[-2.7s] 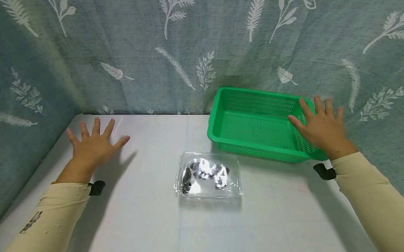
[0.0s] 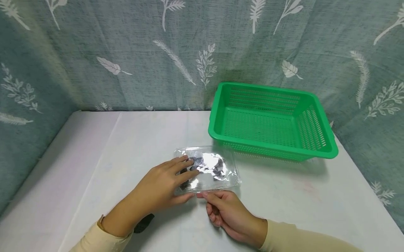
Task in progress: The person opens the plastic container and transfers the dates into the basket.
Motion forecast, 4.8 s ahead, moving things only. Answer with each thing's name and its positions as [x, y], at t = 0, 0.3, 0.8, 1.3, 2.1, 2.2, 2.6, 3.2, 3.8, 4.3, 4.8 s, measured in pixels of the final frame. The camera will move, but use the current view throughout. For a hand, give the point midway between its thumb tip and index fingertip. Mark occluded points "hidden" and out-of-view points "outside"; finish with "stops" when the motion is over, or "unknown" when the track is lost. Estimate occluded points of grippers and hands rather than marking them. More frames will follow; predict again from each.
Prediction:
left hand: [191, 183] [191, 182] [191, 182] [190, 183] [172, 192] [171, 192] [173, 188] [173, 188] [199, 184] [211, 183] [208, 183]
right hand: [195, 195] [190, 194] [190, 195] [190, 195] [190, 194] [190, 194] [188, 193] [189, 193] [194, 199] [211, 192] [211, 192]

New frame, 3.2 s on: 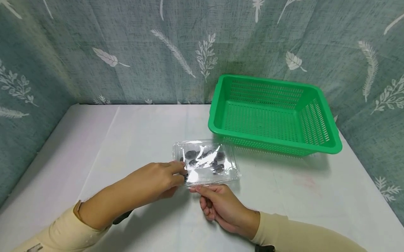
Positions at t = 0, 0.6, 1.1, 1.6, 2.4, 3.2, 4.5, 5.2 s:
clear plastic clamshell container: [206, 163] [205, 164] [206, 164] [206, 164] [196, 172] [185, 173] [190, 167] [189, 163]
left hand: [171, 184] [198, 180] [211, 179] [208, 179] [179, 130] [157, 118] [157, 143] [161, 143]
right hand: [188, 189] [193, 195] [210, 188] [210, 188] [202, 201] [200, 202] [209, 203] [217, 198]

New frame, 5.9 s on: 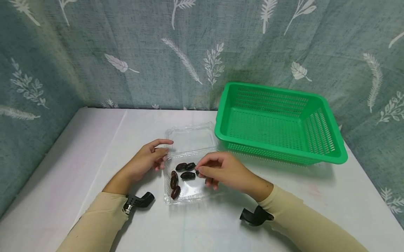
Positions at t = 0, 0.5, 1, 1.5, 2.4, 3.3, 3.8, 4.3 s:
blackish-brown date: [188, 176] [188, 176] [183, 172] [184, 173] [182, 172] [231, 125] [246, 120] [250, 137]
right hand: [192, 171] [176, 170] [181, 173] [180, 174] [178, 172] [225, 127] [241, 120] [244, 135]

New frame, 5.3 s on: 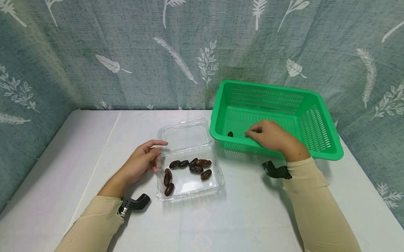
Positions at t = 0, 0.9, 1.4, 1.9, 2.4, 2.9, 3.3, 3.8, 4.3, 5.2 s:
dark brown date: [206, 174] [206, 174] [206, 174] [206, 174] [205, 176] [205, 176] [204, 178] [203, 177] [205, 167] [226, 129]
right hand: [240, 135] [219, 135] [200, 161] [200, 171] [200, 174] [201, 176] [201, 178] [200, 175] [203, 164] [225, 131]

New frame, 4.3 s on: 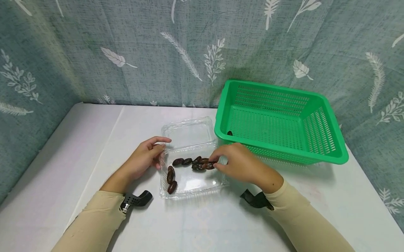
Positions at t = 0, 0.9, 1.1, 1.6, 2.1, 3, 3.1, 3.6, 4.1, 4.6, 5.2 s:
dark brown date: [209, 166] [232, 129] [238, 125] [238, 130] [236, 136] hidden hidden hidden hidden hidden hidden
right hand: [207, 163] [230, 130] [235, 126] [234, 129] [229, 135] [229, 137] [229, 134] [222, 118] [201, 145] [199, 157] [201, 159]

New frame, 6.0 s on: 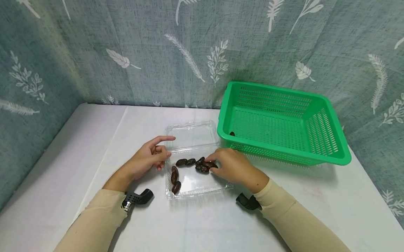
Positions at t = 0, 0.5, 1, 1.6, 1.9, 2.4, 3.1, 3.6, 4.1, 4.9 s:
reddish-brown date: [210, 165] [210, 164] [212, 159] [223, 136] [240, 124] [251, 135] hidden hidden hidden hidden
right hand: [203, 165] [203, 164] [207, 158] [222, 136] [236, 125] [246, 134] [247, 138] [246, 124] [224, 135] [195, 164]

